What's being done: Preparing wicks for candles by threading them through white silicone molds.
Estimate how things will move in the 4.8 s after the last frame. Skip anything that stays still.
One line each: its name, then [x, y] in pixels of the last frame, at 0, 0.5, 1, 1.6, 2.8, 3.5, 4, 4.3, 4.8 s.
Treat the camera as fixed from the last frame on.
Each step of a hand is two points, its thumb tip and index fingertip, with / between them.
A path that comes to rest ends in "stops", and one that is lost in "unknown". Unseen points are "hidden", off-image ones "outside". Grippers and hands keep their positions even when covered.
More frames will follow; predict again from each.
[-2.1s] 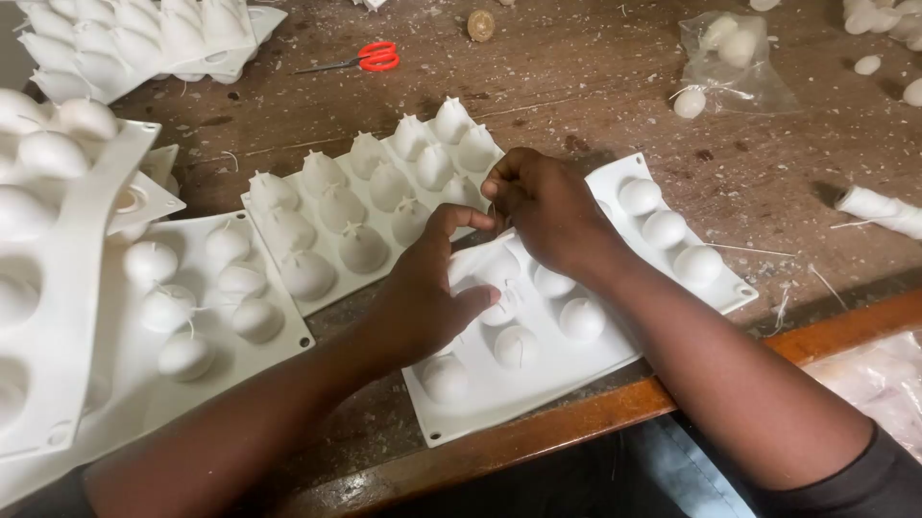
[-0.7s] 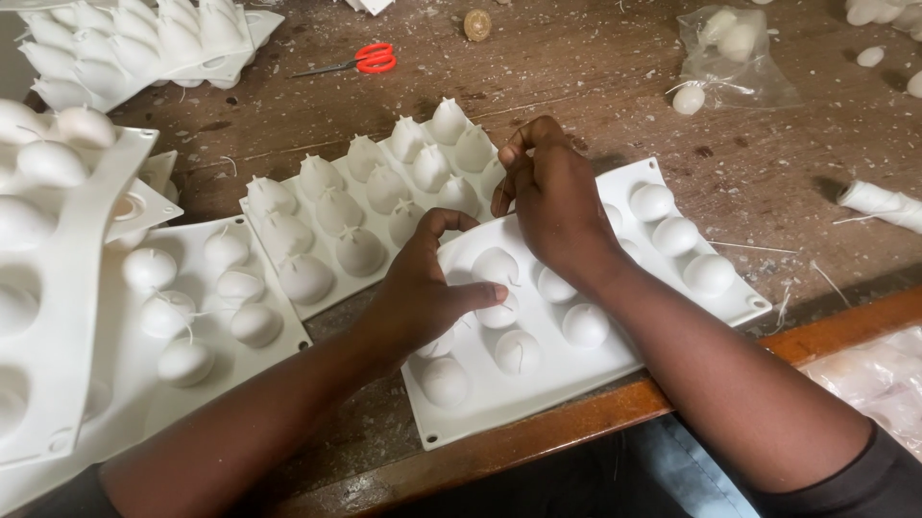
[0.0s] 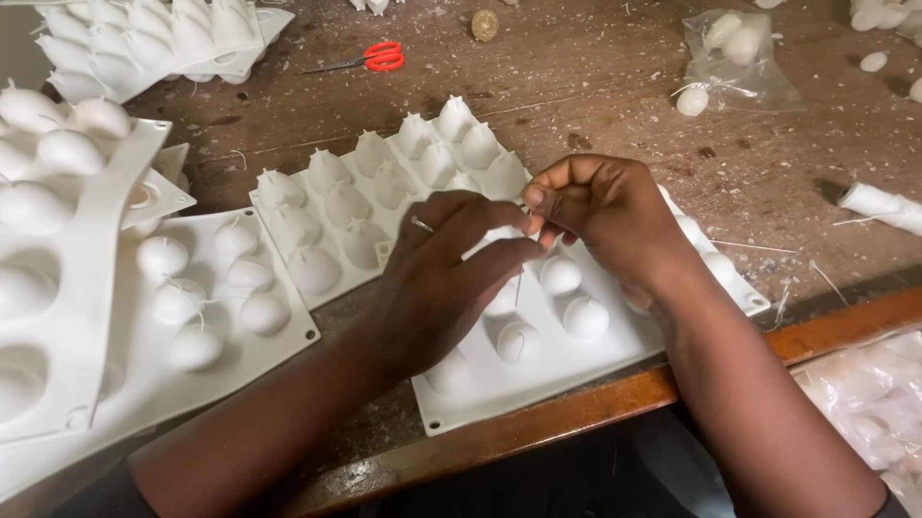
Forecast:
long metal needle: [521, 268] [566, 316] [568, 297] [565, 293] [526, 264] [515, 271] [518, 280] [509, 276] [496, 269]
short white wick: hidden hidden hidden hidden [572, 296] [571, 303] [569, 308] [560, 309] [559, 318]
left hand: [511, 274]/[538, 249] [528, 317]/[548, 305] [540, 317]/[552, 292] [547, 309]/[551, 297] [563, 290]/[554, 303] [559, 306]/[556, 305] [557, 310]/[551, 315] [547, 324]/[544, 316] [547, 329]/[539, 318]
right hand: [539, 197]/[531, 202] [749, 224]/[725, 225] [843, 289]/[854, 289] [831, 281]/[853, 282] [584, 315]/[586, 274] [577, 323]/[576, 295] [585, 318]/[586, 298] [578, 324]/[575, 303] [571, 327]/[572, 315]

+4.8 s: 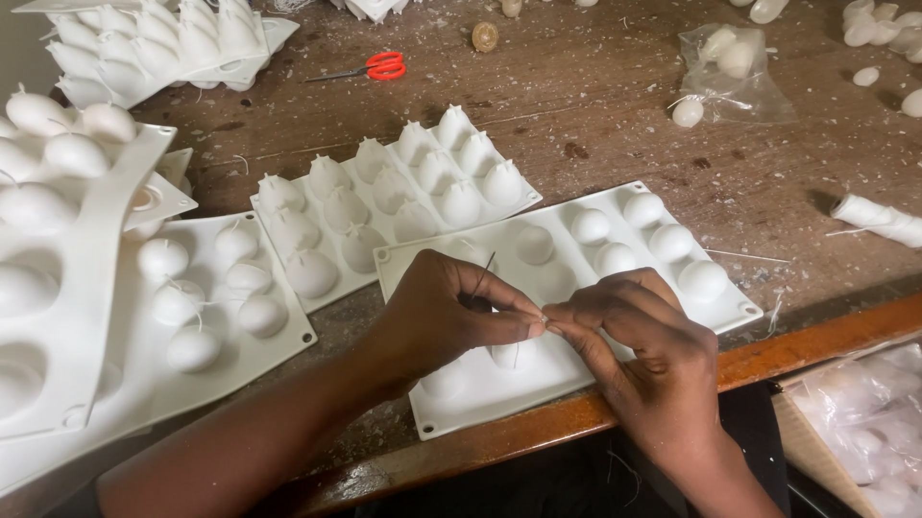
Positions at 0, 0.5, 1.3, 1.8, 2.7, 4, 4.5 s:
long metal needle: [484, 273] [497, 272] [523, 290] [522, 291] [522, 293] [515, 311] [516, 301]
short white wick: [546, 321] [559, 310] [528, 273] [525, 275] [523, 279] [532, 271] [525, 269]
left hand: [534, 331]/[527, 321] [531, 321]/[522, 325] [526, 294]/[537, 340] [529, 296]/[542, 341] [530, 299]/[547, 340] [520, 284]/[508, 261] [520, 288]/[515, 264]
right hand: [557, 329]/[559, 317] [570, 321]/[570, 313] [538, 270]/[525, 283] [532, 273]/[519, 288] [537, 284]/[518, 286] [542, 278]/[529, 278] [530, 280]/[516, 278]

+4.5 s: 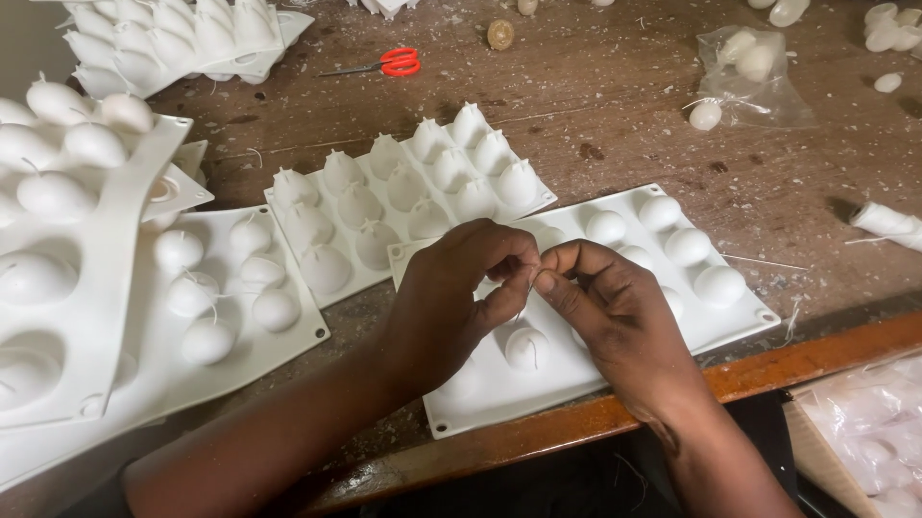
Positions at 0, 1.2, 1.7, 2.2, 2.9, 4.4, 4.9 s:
white silicone mold with round cavities: [568, 302] [561, 292] [559, 291] [560, 291] [563, 289] [586, 294] [582, 297]
long metal needle: [526, 299] [572, 199] [566, 194] [561, 203] [547, 220] hidden hidden
short white wick: [536, 268] [600, 159] [589, 161] [595, 169] [557, 222] hidden hidden
left hand: [531, 286]/[527, 263] [515, 236]/[525, 215] [547, 258]/[547, 231] [549, 254]/[546, 222] [552, 249]/[551, 215] [565, 283]/[550, 253] [562, 282]/[558, 237]
right hand: [540, 279]/[526, 277] [596, 176]/[594, 174] [580, 176]/[580, 171] [579, 177]/[579, 170] [563, 239]/[564, 214] [630, 241]/[592, 222] [556, 228]/[576, 229]

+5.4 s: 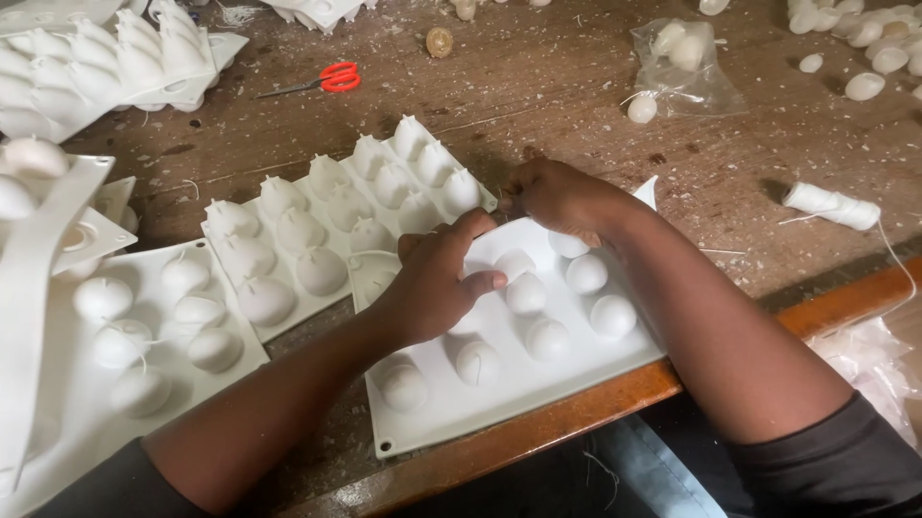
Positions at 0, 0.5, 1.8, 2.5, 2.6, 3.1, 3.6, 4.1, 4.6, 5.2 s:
long metal needle: hidden [509, 194] [514, 191] [522, 192] [530, 227] [600, 317] [654, 318] [626, 289] [615, 289] [625, 293]
short white wick: hidden hidden hidden hidden hidden hidden [750, 301] [670, 317] [669, 316] [706, 302]
left hand: [503, 282]/[496, 232] [504, 276]/[493, 221] [491, 253]/[493, 251] [503, 240]/[528, 216] [521, 255]/[546, 237] [581, 325]/[590, 317] [637, 339]/[665, 334] [666, 330]/[655, 315] [654, 320]/[649, 326] [659, 323]/[642, 339]
right hand: [510, 209]/[504, 216] [515, 193]/[511, 199] [518, 174]/[521, 183] [538, 150]/[533, 158] [541, 184]/[531, 187] [737, 225]/[716, 225] [759, 290]/[755, 284] [696, 327]/[691, 316] [675, 346]/[688, 286] [682, 311]/[680, 296]

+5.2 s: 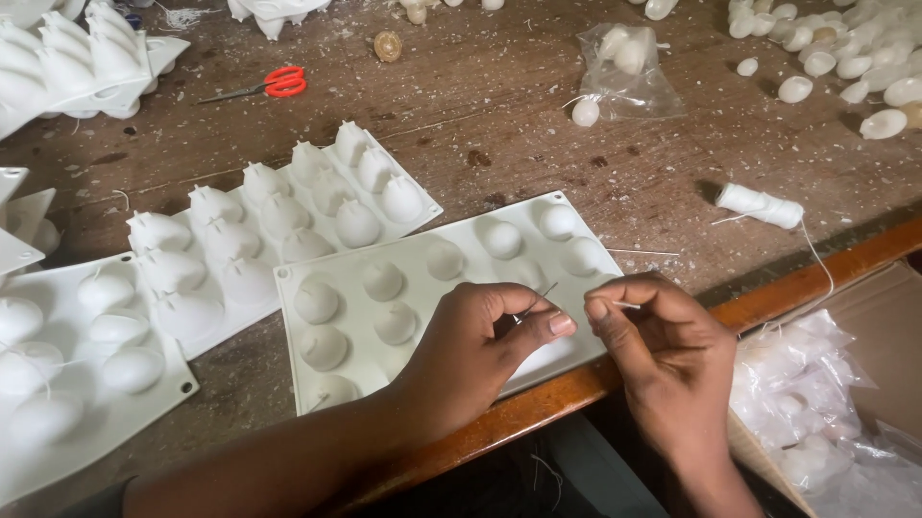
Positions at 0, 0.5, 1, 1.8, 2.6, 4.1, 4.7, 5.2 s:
long metal needle: [542, 295] [541, 294] [541, 295] [543, 296] [545, 298] [529, 339] [530, 182] [527, 197]
short white wick: [619, 304] [578, 280] [574, 281] [573, 282] [572, 287] [560, 281] [548, 139] [548, 154]
left hand: [570, 325]/[560, 340] [550, 300]/[552, 341] [548, 301]/[553, 341] [551, 304]/[553, 342] [553, 308]/[556, 345] [533, 269]/[531, 257] [491, 218]/[491, 212] [494, 223]/[491, 206]
right hand: [598, 312]/[595, 297] [566, 288]/[555, 279] [563, 288]/[551, 281] [564, 287]/[551, 283] [563, 291]/[549, 290] [557, 295]/[546, 296] [545, 151]/[544, 149] [541, 167]/[542, 159]

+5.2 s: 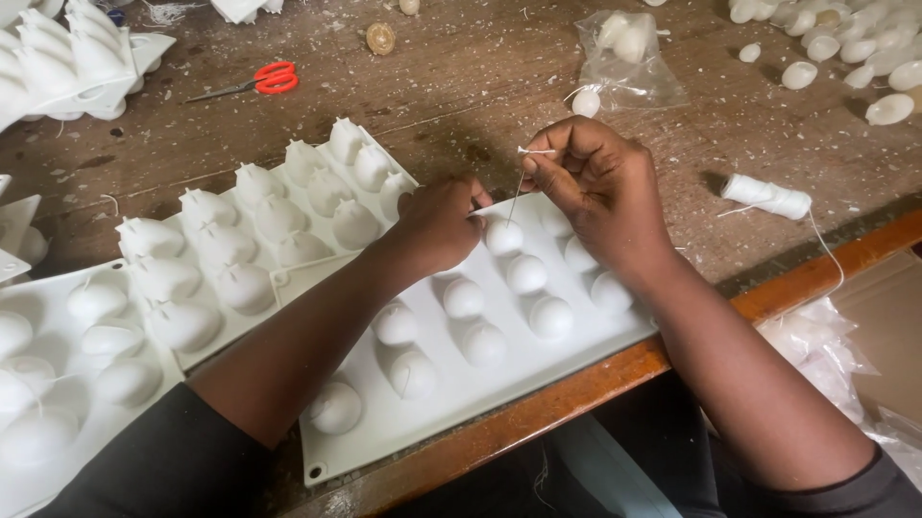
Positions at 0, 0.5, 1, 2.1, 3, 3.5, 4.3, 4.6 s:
long metal needle: [516, 196] [531, 224] [536, 263] hidden hidden hidden hidden hidden
short white wick: [536, 151] [556, 186] [561, 297] hidden hidden hidden hidden hidden
left hand: [485, 222]/[481, 205] [506, 212]/[481, 228] [505, 212]/[484, 222] [518, 277]/[515, 250] [493, 282]/[495, 247] [504, 276]/[500, 215] [512, 272]/[505, 261] [500, 265]/[501, 259]
right hand: [529, 165]/[530, 157] [552, 198]/[557, 194] [566, 286]/[586, 301] [629, 176]/[587, 177] [503, 248]/[497, 251] [501, 203]/[496, 205] [504, 198]/[492, 200] [513, 178]/[513, 188]

